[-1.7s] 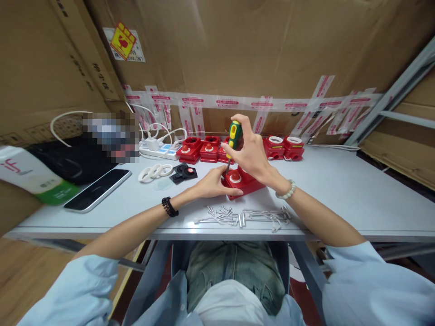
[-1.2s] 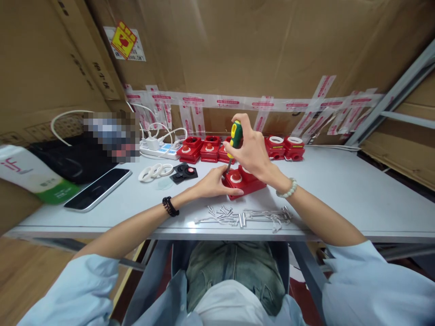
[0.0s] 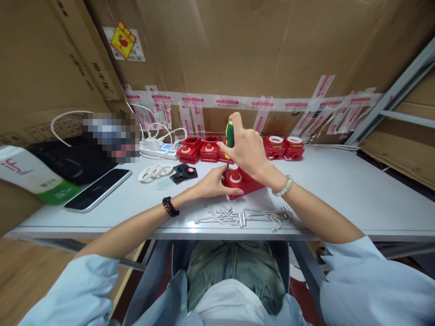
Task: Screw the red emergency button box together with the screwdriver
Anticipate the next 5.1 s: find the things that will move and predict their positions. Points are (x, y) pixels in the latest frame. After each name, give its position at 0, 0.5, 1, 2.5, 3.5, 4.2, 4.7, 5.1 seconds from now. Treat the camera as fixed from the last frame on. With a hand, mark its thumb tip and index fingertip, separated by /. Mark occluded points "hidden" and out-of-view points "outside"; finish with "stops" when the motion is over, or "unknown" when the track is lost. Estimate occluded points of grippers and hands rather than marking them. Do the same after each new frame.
left hand: (243, 193)/(235, 176) (243, 193)/(233, 176) (243, 191)/(233, 176) (243, 191)/(235, 174) (233, 167)/(233, 168) (233, 169)/(233, 169) (234, 168)/(226, 168) (236, 169)/(226, 170)
right hand: (220, 141)/(225, 121) (226, 135)/(227, 125) (221, 132)/(225, 130) (224, 143)/(224, 136) (218, 140)/(219, 134) (217, 140)/(226, 138) stops

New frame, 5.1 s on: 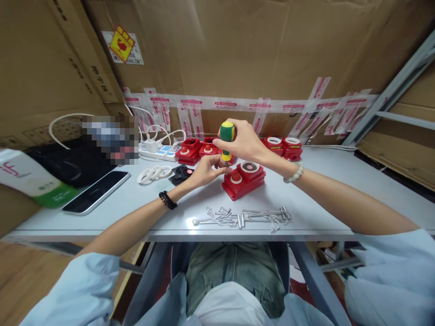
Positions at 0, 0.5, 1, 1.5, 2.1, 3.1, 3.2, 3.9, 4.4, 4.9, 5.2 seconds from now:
green and yellow screwdriver: (227, 141) (231, 141) (232, 132) (271, 133) (283, 138) (284, 150) (284, 150) (282, 151) (281, 151) (276, 149) (262, 154)
red button box cover: (243, 176) (243, 176) (243, 176) (243, 176) (247, 174) (256, 142) (256, 144) (254, 145) (254, 146) (248, 149) (238, 159)
white plastic ring: (250, 167) (250, 167) (250, 167) (250, 167) (250, 166) (264, 135) (264, 136) (262, 137) (261, 138) (256, 142) (243, 155)
black insert with red center: hidden hidden hidden hidden hidden (242, 172) (242, 173) (182, 170) stops
left hand: (234, 171)/(225, 171) (230, 175)/(224, 176) (231, 168)/(223, 170) (233, 215)/(227, 213) (250, 194)/(242, 163) (245, 180)/(243, 168) (248, 180)/(247, 173) (188, 172)/(186, 168) (181, 172)/(180, 162) (176, 177)/(172, 167) (236, 176)/(243, 148)
right hand: (215, 142)/(223, 138) (218, 140)/(227, 139) (218, 128)/(228, 125) (257, 118)/(264, 120) (266, 133)/(270, 135) (259, 142)/(264, 134) (258, 143)/(263, 135) (256, 143)/(262, 137) (256, 143)/(262, 138) (250, 150)/(257, 139) (240, 171)/(245, 141)

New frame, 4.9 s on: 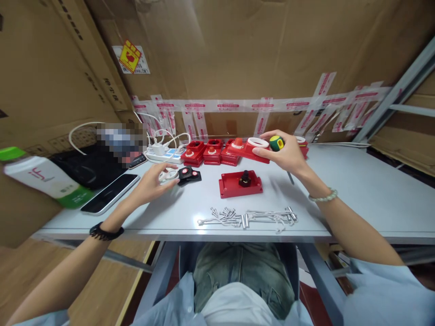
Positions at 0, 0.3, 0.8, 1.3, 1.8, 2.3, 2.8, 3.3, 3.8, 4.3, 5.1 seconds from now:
green and yellow screwdriver: (279, 149) (265, 154) (265, 158) (267, 159) (264, 159) (265, 159) (262, 161) (264, 159) (264, 159) (264, 159) (266, 156)
red button box cover: (250, 149) (240, 160) (244, 153) (249, 163) (246, 154) (245, 152) (244, 155) (247, 152) (247, 152) (247, 154) (251, 149)
white plastic ring: (258, 142) (246, 155) (234, 151) (236, 157) (236, 152) (237, 150) (233, 154) (236, 153) (236, 150) (236, 152) (187, 187)
left hand: (181, 179)/(178, 169) (239, 176)/(245, 149) (245, 164)/(241, 138) (239, 169)/(246, 141) (234, 154)/(239, 146) (231, 146)/(230, 166) (236, 152)/(235, 148) (240, 170)/(243, 142) (235, 153)/(233, 160) (238, 160)/(237, 147) (192, 195)/(190, 181)
right hand: (253, 150)/(260, 140) (243, 171)/(247, 141) (242, 176)/(244, 137) (248, 168)/(241, 154) (244, 173)/(243, 140) (250, 164)/(245, 138) (246, 171)/(244, 141) (245, 170)/(248, 138) (245, 170)/(249, 137) (245, 170)/(247, 139) (249, 163)/(252, 134)

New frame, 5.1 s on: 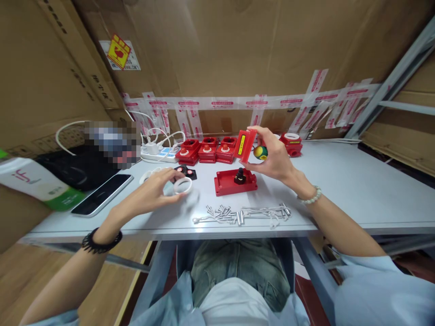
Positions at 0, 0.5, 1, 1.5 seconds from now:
red button box cover: (245, 146) (244, 146) (246, 150) (234, 174)
white plastic ring: (182, 186) (151, 165) (155, 170) (155, 170)
left hand: (187, 193)/(185, 180) (157, 170)/(153, 162) (228, 181)/(231, 138) (232, 188)/(232, 164)
right hand: (244, 160)/(246, 131) (243, 162)/(245, 132) (238, 168)/(246, 134) (246, 174)/(242, 149)

